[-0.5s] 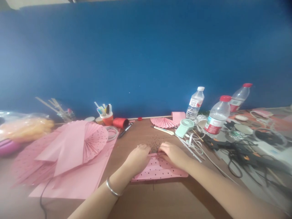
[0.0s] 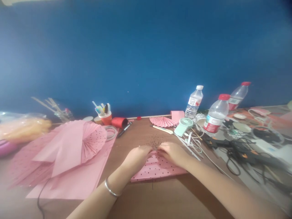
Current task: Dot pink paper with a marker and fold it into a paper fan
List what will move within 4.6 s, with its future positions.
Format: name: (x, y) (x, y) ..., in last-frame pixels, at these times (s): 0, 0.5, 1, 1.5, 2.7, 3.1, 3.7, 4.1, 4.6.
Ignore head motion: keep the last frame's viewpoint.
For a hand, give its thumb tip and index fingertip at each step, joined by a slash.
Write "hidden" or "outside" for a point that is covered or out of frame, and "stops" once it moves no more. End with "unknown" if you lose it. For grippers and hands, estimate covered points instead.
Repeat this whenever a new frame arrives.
pink dotted paper sheet: (156, 167) (158, 171) (164, 164) (167, 163) (155, 153) (153, 154) (154, 157) (153, 158) (154, 162)
left hand: (154, 153)/(152, 155) (154, 155)/(156, 157) (150, 152)/(153, 154) (147, 148)/(150, 147) (135, 142)/(137, 145) (143, 147)/(146, 142) (144, 150)/(146, 153) (147, 153)/(145, 155) (146, 153)/(148, 153)
right hand: (158, 153)/(158, 153) (157, 154)/(156, 156) (159, 150)/(158, 153) (158, 150)/(158, 154) (171, 141)/(169, 143) (167, 143)/(166, 145) (164, 150)/(161, 150) (161, 152)/(160, 151) (159, 154)/(161, 153)

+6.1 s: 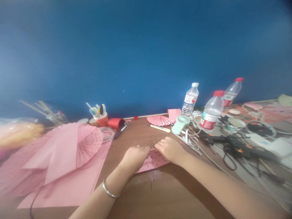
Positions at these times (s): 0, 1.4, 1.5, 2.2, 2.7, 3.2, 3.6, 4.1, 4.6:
left hand: (143, 154)/(145, 155) (142, 148)/(142, 152) (144, 150)/(145, 152) (133, 153)/(137, 154) (141, 158)/(146, 157) (133, 160)/(137, 160) (146, 159)/(146, 159) (146, 157)/(147, 156) (146, 156)/(149, 152)
right hand: (160, 147)/(161, 151) (166, 138)/(164, 139) (160, 144)/(158, 141) (164, 151)/(163, 153) (155, 154)/(154, 155) (169, 150)/(173, 154) (155, 158)/(155, 155) (155, 157)/(157, 157) (156, 157)/(151, 148)

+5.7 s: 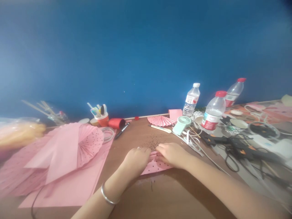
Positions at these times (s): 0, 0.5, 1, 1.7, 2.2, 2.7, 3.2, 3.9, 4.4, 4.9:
pink dotted paper sheet: (153, 165) (154, 165) (154, 158) (160, 160) (165, 160) (164, 160) (161, 162) (154, 157) (154, 161) (154, 162)
left hand: (152, 157)/(147, 157) (152, 158)/(147, 160) (149, 154)/(150, 156) (152, 152)/(154, 155) (152, 153)/(154, 151) (150, 153)/(153, 153) (151, 155)/(153, 157) (140, 152)/(142, 154) (148, 153)/(150, 155) (151, 157)/(152, 157)
right hand: (156, 158)/(161, 154) (157, 156)/(164, 158) (162, 150)/(165, 155) (157, 152)/(161, 156) (156, 153)/(159, 154) (156, 153)/(159, 155) (156, 153)/(155, 155) (163, 148)/(165, 152) (161, 151)/(162, 154) (161, 151)/(160, 156)

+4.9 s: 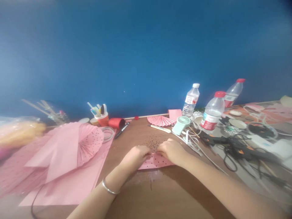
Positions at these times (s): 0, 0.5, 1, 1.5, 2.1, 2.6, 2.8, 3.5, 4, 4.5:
pink dotted paper sheet: (154, 161) (154, 162) (152, 158) (149, 155) (151, 150) (153, 155) (153, 155) (151, 156) (152, 158) (152, 153)
left hand: (150, 156)/(152, 157) (150, 155)/(151, 157) (145, 152)/(146, 155) (142, 150)/(144, 153) (134, 148)/(135, 149) (141, 154)/(144, 156) (143, 155)/(143, 158) (144, 154)/(145, 156) (150, 154)/(148, 157) (138, 151)/(136, 156)
right hand: (160, 151)/(159, 156) (160, 152)/(160, 157) (161, 149)/(164, 153) (165, 142)/(166, 148) (168, 142)/(168, 145) (163, 148)/(160, 151) (162, 152)/(163, 154) (159, 153)/(156, 154) (157, 151)/(158, 156) (163, 147)/(167, 150)

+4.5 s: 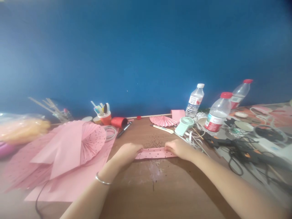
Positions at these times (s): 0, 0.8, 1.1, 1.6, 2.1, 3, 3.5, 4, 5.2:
left hand: (140, 150)/(138, 155) (145, 155)/(145, 158) (146, 158)/(146, 159) (135, 163)/(138, 158) (153, 154)/(150, 155) (148, 157)/(150, 158) (152, 158)/(150, 157) (155, 158)/(152, 160) (154, 156)/(151, 159)
right hand: (166, 147)/(170, 151) (164, 153)/(162, 155) (158, 155)/(157, 156) (171, 153)/(173, 155) (156, 155)/(157, 157) (158, 153)/(161, 155) (158, 156)/(162, 154) (158, 157)/(163, 156) (158, 154)/(165, 155)

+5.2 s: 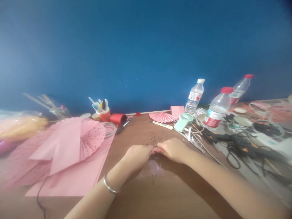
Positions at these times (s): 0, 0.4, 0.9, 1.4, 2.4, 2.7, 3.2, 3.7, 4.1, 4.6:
pink dotted paper sheet: (155, 150) (155, 150) (151, 148) (147, 148) (146, 171) (146, 168) (147, 164) (155, 155) (159, 148) (163, 142)
left hand: (154, 151)/(150, 155) (155, 151)/(152, 155) (146, 150)/(144, 153) (150, 147)/(149, 153) (159, 144)/(159, 153) (160, 146)/(160, 155) (161, 148)/(159, 156) (161, 150)/(160, 158) stops
right hand: (157, 149)/(164, 151) (157, 149)/(163, 151) (163, 143)/(167, 148) (158, 142)/(157, 143) (161, 136)/(160, 142) (157, 145)/(157, 145) (165, 132)/(158, 143) (170, 127)/(167, 134) (164, 133)/(163, 139) (165, 133)/(165, 140)

